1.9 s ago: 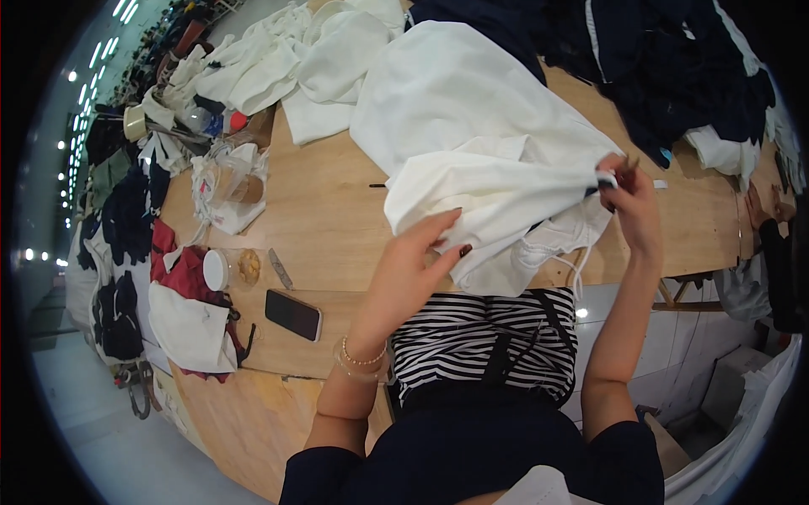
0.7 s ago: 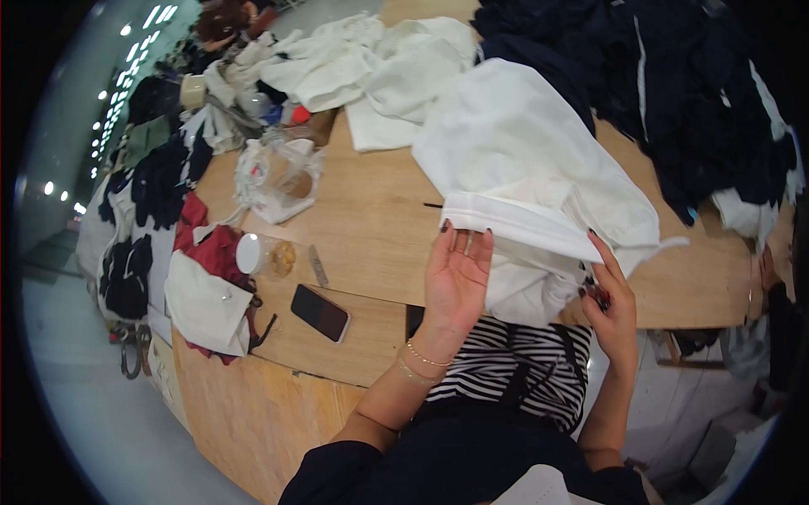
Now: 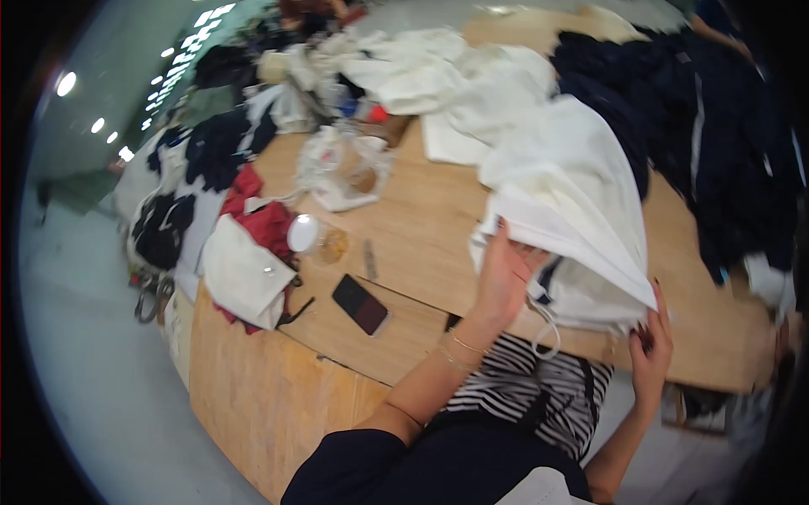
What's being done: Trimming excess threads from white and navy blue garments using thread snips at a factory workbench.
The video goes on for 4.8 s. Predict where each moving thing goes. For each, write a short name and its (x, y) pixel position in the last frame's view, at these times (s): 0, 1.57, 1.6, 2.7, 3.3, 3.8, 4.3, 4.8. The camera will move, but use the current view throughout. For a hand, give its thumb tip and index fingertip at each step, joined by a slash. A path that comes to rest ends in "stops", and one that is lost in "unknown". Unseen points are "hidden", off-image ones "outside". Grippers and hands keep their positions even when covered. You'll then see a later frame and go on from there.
white drawstring pants: (562, 215) (586, 224) (586, 225) (584, 210) (582, 217) stops
red-handled thread snips: (643, 336) (676, 281) (671, 283) (637, 266) (639, 255) (622, 294) (609, 285) (619, 287)
left hand: (498, 220)/(519, 208) (572, 261)/(579, 268) (573, 261)/(580, 268) (584, 267)/(588, 266) (568, 278)/(572, 267) (572, 265)/(578, 270) (573, 268)/(580, 275) (569, 261)/(578, 271)
right hand: (640, 332)/(649, 292) (663, 269)/(665, 255) (652, 272)/(654, 259) (613, 262)/(618, 261) (636, 267)/(636, 234) (602, 300)/(620, 289) (596, 293)/(612, 281) (598, 276)/(601, 272)

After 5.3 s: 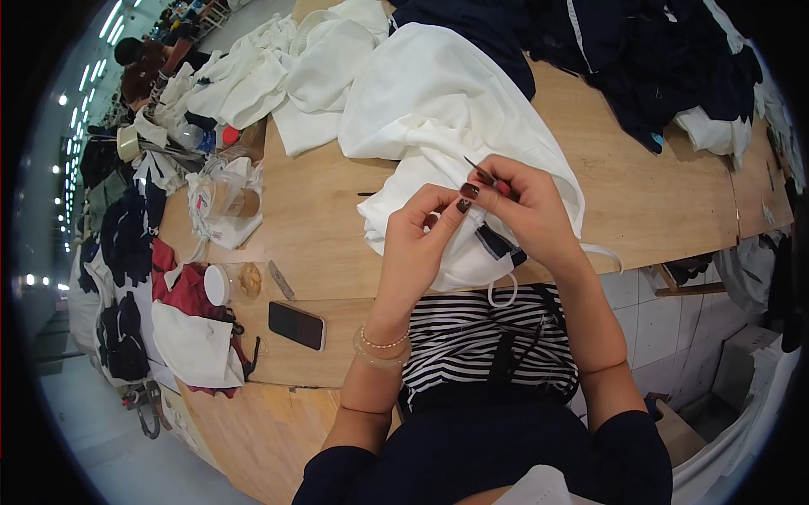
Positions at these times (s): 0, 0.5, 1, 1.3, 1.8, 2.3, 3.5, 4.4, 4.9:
red-handled thread snips: (493, 181) (530, 191) (504, 197) (510, 196) (521, 176) (549, 170) (515, 213) (556, 191) (563, 210)
right hand: (477, 192)/(483, 193) (522, 203)/(530, 188) (493, 215)/(502, 194) (497, 214)/(509, 194) (499, 205)/(511, 183) (524, 174)/(526, 169) (491, 217)/(495, 203) (527, 206)/(525, 201) (539, 211)/(541, 176)

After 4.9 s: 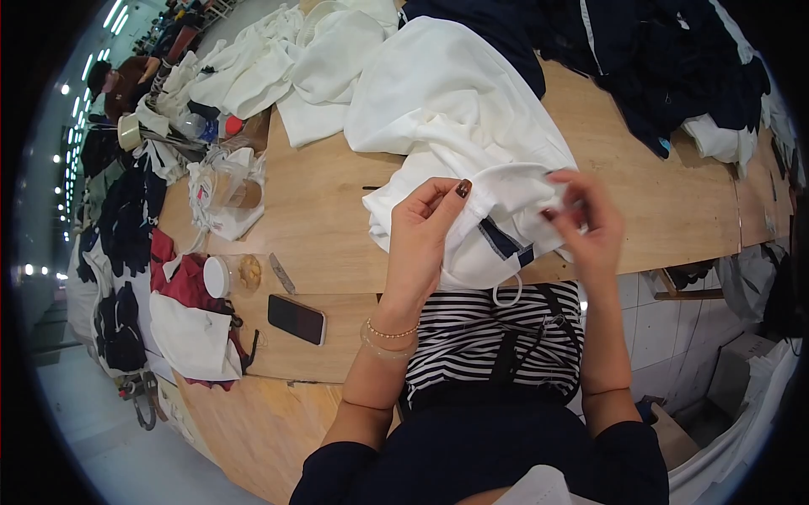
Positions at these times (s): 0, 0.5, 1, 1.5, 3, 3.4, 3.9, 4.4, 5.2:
white drawstring pants: (459, 146) (461, 146) (462, 147) (461, 148) (468, 146) (468, 146) (474, 159) (463, 168) (566, 153)
red-handled thread snips: (575, 211) (554, 192) (534, 219) (527, 217) (533, 218) (525, 214) (629, 183) (536, 285) (724, 157)
left hand: (465, 190)/(471, 189) (475, 193)/(479, 191) (472, 183)/(479, 187) (474, 187)/(480, 190) (475, 190)/(484, 191) (442, 182)/(484, 197) (450, 267)/(461, 262) (473, 302)/(480, 297) (371, 68)/(380, 65)
right hand: (551, 211)/(555, 176) (536, 195)/(539, 185) (521, 230)/(544, 215) (515, 227)/(536, 213) (520, 224)/(538, 212) (517, 209)/(517, 192) (610, 170)/(606, 182) (520, 299)/(494, 284) (708, 137)/(701, 106)

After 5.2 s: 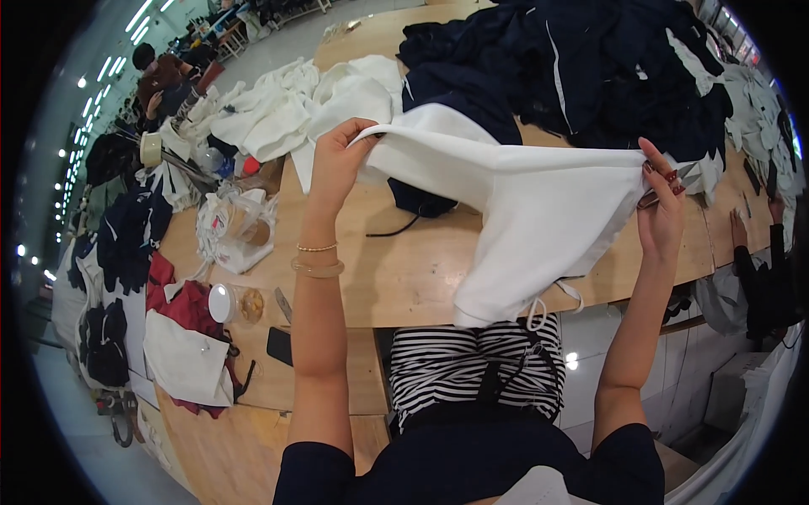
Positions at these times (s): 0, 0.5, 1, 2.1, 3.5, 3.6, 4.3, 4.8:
white drawstring pants: (531, 202) (566, 269) outside outside outside outside hidden hidden
red-handled thread snips: (670, 183) hidden hidden (519, 223) stops
plastic milk tea cup with straw and carrier bag: (245, 227) (245, 227) (245, 227) (237, 238) (290, 312) (302, 314) (332, 329) (336, 330)
crumpled white tissue: hidden hidden hidden hidden (325, 230) (348, 214) (439, 252) (442, 206)
left hand: (376, 134)/(383, 131) (551, 218)/(585, 169) (284, 270)/(288, 262) (233, 213)/(200, 235) (326, 334)/(313, 248) (338, 342)/(329, 255) (358, 371)/(369, 272) (360, 365)/(374, 274)
right hand: (651, 169)/(644, 144) (611, 149)/(588, 147) unknown

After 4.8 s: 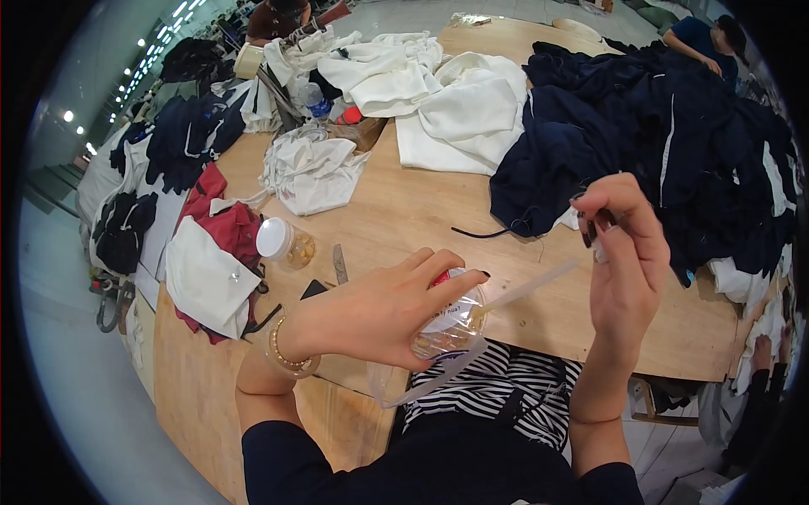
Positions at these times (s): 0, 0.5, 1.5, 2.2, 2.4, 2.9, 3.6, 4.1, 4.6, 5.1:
plastic milk tea cup with straw and carrier bag: (445, 318) (447, 301) (445, 308) (494, 401) (493, 405) (503, 412) (493, 410) (485, 409) (413, 406) (329, 403)
crumpled white tissue: (597, 242) (570, 253) (514, 273) hidden hidden hidden hidden hidden hidden (487, 353)
left hand: (430, 356)/(486, 274) (437, 342)/(488, 246) (422, 345)/(469, 246) (455, 419)/(529, 358) (451, 426)/(522, 359) (451, 434)/(527, 368) unknown
right hand: (603, 228)/(583, 206) (489, 314)/(494, 306) (477, 308)/(490, 295) (526, 461)/(526, 458) (529, 461)/(527, 455) (533, 478)/(531, 466) (529, 476)/(532, 463) (519, 477)/(521, 463) (505, 445)/(517, 407) (485, 363)/(471, 342)

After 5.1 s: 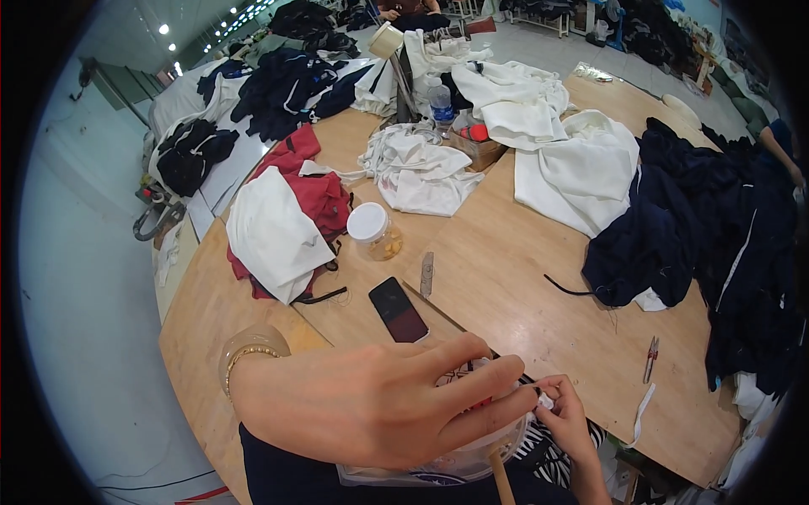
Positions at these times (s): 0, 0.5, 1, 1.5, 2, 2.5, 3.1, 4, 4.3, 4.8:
plastic milk tea cup with straw and carrier bag: (470, 423) (463, 425) (469, 423) (465, 418) (452, 400) (450, 387) (432, 175) (434, 174) (435, 172) (445, 171)
crumpled white tissue: (545, 400) (542, 401) (543, 400) (544, 399) (540, 397) (534, 393) (538, 380) (544, 360) (528, 241) (459, 131)
left hand: (444, 413)/(513, 382) (435, 415)/(502, 385) (445, 410)/(509, 381) (434, 418)/(500, 383) (437, 414)/(503, 392) (412, 418)/(501, 423) (436, 183)/(455, 133) (439, 173)/(428, 125) (439, 149)/(430, 131) (433, 128)/(449, 135)
right hand: (538, 409)/(535, 386) (530, 403)/(526, 398) (530, 401)/(526, 398) (531, 401)/(527, 397) (527, 398)/(523, 395) (520, 395)/(516, 392) unknown

